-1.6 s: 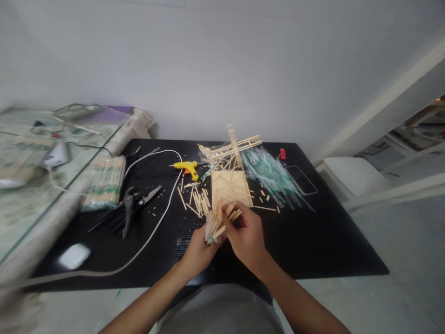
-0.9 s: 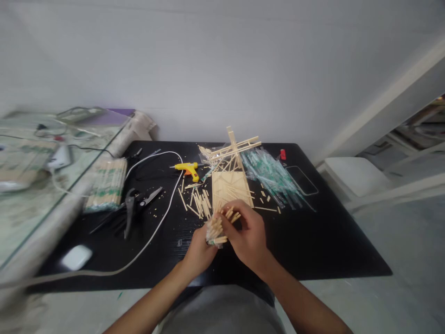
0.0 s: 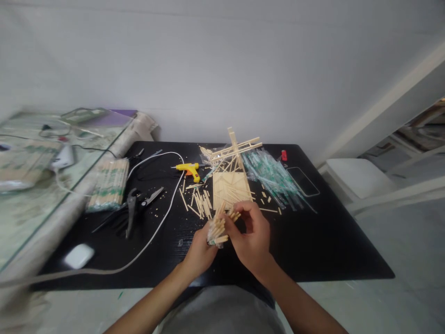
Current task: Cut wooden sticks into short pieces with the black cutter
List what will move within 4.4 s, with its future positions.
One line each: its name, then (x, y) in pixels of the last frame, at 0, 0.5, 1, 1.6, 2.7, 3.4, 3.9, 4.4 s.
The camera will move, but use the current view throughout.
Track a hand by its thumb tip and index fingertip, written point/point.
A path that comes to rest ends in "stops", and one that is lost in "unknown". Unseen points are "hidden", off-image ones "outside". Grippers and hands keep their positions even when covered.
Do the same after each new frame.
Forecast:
bundle of long wooden sticks: (220, 225) (219, 220) (218, 222) (218, 222) (214, 220) (206, 221) (212, 224) (220, 224)
left hand: (221, 234)/(226, 221) (223, 230)/(225, 214) (216, 234)/(220, 222) (215, 234)/(218, 224) (216, 231)/(219, 225) (219, 228)/(222, 229) unknown
right hand: (225, 214)/(234, 212) (232, 212)/(232, 210) (231, 210)/(229, 211) (229, 226)/(229, 224) (221, 224)/(228, 223) (221, 230)/(225, 223) (195, 262)/(202, 201) (196, 228)/(209, 233)

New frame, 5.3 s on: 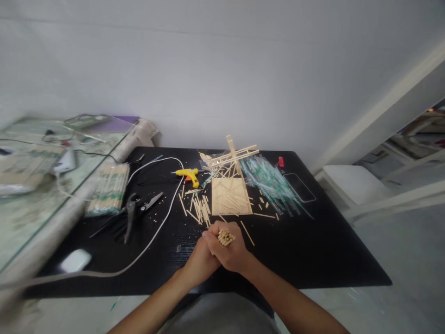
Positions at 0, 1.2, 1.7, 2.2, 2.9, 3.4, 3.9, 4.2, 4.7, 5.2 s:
bundle of long wooden sticks: (225, 238) (218, 237) (212, 242) (197, 241) (188, 230) (192, 227) stops
right hand: (202, 235)/(215, 249) (200, 245)/(213, 243) (192, 246)/(210, 249) unknown

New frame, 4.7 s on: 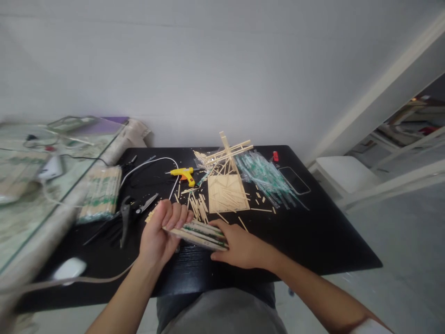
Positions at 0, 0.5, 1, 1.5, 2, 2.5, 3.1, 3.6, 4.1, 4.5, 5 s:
bundle of long wooden sticks: (188, 231) (189, 228) (194, 223) (202, 237) (208, 250) (193, 216) (199, 234) (193, 223) (191, 220) (191, 218) (197, 220)
bunch of clear and green plastic wrappers: (207, 235) (209, 230) (211, 230) (224, 222) (225, 224) (213, 223) (225, 218) (221, 219) (220, 221) (220, 223) (226, 224)
left hand: (166, 201)/(162, 226) (164, 205)/(166, 221) (169, 207)/(177, 200) (218, 247)/(207, 221) (230, 262)/(223, 253) (181, 200)/(182, 203) (211, 243)/(213, 227) (175, 214)/(194, 217) (167, 204)/(185, 211) (166, 196)/(180, 206) (179, 203)/(192, 203)
right hand: (214, 260)/(209, 225) (222, 238)/(229, 246) (219, 237)/(230, 246) (227, 221)/(228, 228) (221, 223)/(224, 231) (217, 229)/(231, 239) (231, 216)/(227, 222) (235, 219)/(229, 224) (233, 224)/(231, 229) (233, 229)/(234, 235) (236, 229)/(235, 236)

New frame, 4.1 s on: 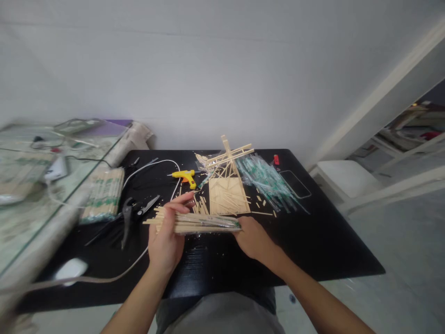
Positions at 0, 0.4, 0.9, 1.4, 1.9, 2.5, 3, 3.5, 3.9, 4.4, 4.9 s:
bundle of long wooden sticks: (191, 223) (192, 221) (198, 223) (193, 221) (191, 221) (185, 218) (171, 217) (149, 214) (141, 217) (159, 224) (158, 225)
bunch of clear and green plastic wrappers: (220, 224) (220, 225) (226, 227) (227, 229) (226, 230) (225, 231) (222, 237) (227, 238) (272, 193) (280, 157) (269, 165)
left hand: (169, 206)/(186, 213) (168, 198)/(181, 208) (180, 205)/(192, 205) (166, 199)/(182, 207) (163, 196)/(176, 205) (157, 187)/(162, 200) (143, 186)/(141, 207) (113, 182)/(113, 205) (122, 184)/(117, 214) (177, 209)/(163, 232) (176, 211)/(164, 233)
right hand: (233, 226)/(231, 232) (233, 232)/(234, 238) (236, 232)/(236, 239) (236, 234)/(236, 245) (238, 236)/(236, 248) (240, 241)/(235, 250) (248, 251)/(241, 258) (260, 247)/(252, 254) (271, 217)/(283, 233) (270, 172)/(288, 178) unknown

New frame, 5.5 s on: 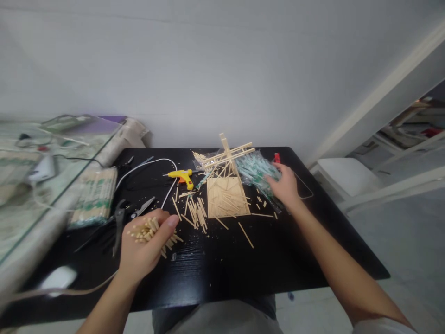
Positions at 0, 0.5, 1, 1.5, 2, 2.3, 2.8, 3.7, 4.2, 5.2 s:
bundle of long wooden sticks: (152, 232) (159, 222) (175, 223) (171, 205) (166, 206) (165, 204) (171, 210) (183, 220) (183, 224) (163, 208)
bunch of short cut stick pieces: (197, 212) (197, 212) (197, 212) (197, 212) (197, 212) (197, 212) (197, 212) (197, 212) (197, 212) (192, 205)
left hand: (174, 218)/(170, 232) (183, 211)/(174, 214) (195, 215)/(187, 213) (188, 197)/(183, 208) (184, 199)/(179, 213) (183, 198)/(178, 212) unknown
right hand: (266, 176)/(272, 165) (245, 213)/(252, 215) (214, 237)/(229, 238) (207, 246)/(207, 236) (200, 252)/(204, 253) (206, 245)/(221, 250) (205, 245)/(219, 250) (203, 248)/(216, 250) (206, 243)/(209, 236) (202, 213)/(202, 209)

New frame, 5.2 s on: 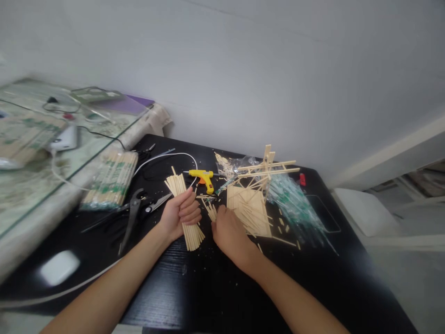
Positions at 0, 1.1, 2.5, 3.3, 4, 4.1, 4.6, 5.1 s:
bunch of short cut stick pieces: (211, 212) (226, 213) (250, 216) stops
short wooden stick: (260, 248) (260, 248) (257, 255) (238, 234) hidden hidden hidden hidden
short wooden stick: hidden hidden (224, 231) (224, 231) (224, 231) (224, 231) (224, 230) (246, 223)
left hand: (194, 189)/(180, 208) (199, 191)/(185, 209) (202, 193)/(189, 209) stops
right hand: (218, 221)/(218, 218) (227, 224)/(220, 219) (268, 261)/(262, 255) (244, 239)/(239, 238) (252, 220)/(250, 223) (253, 219)/(251, 222) (231, 238)/(228, 236) (263, 233)/(249, 230)

